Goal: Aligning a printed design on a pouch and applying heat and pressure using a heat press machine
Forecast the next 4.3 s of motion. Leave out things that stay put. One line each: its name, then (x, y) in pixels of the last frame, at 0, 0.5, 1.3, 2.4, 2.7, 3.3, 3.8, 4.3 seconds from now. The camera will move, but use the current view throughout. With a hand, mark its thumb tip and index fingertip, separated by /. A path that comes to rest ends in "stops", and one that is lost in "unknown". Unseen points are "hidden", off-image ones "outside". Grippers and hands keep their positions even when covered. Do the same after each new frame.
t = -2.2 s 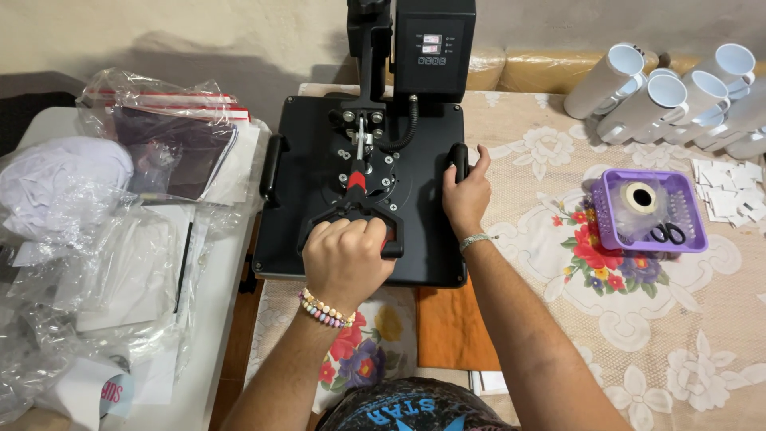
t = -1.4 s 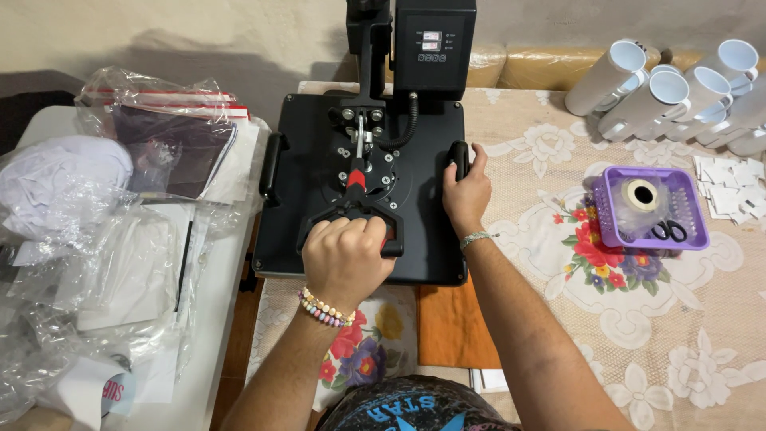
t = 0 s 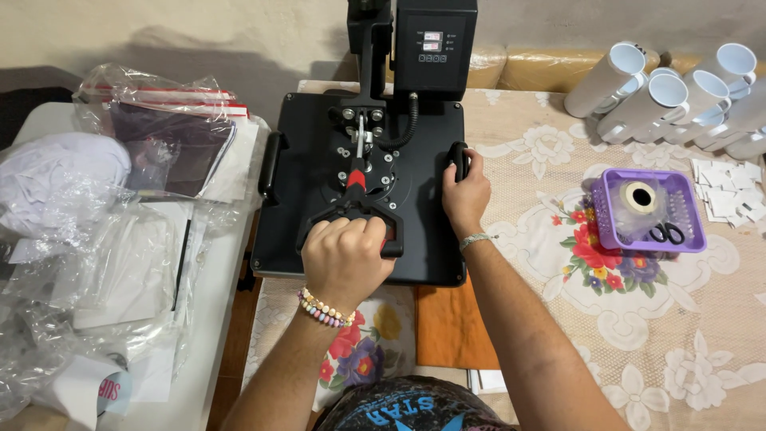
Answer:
black heat press top plate with red-trimmed lever: (358, 181) (356, 182) (359, 182) (380, 194) (387, 189) (385, 186) (365, 190) (352, 189)
left hand: (379, 237)/(370, 247) (377, 235)/(368, 247) (376, 238)/(373, 238) (388, 232)/(374, 245) (393, 226)/(376, 243) (388, 224)/(371, 244) (383, 232)/(374, 242) (359, 259)/(349, 247)
right hand: (452, 166)/(464, 154) (452, 165)/(463, 152) (454, 164)/(462, 149) (449, 172)/(468, 147) (450, 173)/(470, 147) (449, 174)/(480, 148) (450, 172)/(467, 152) (456, 170)/(473, 158)

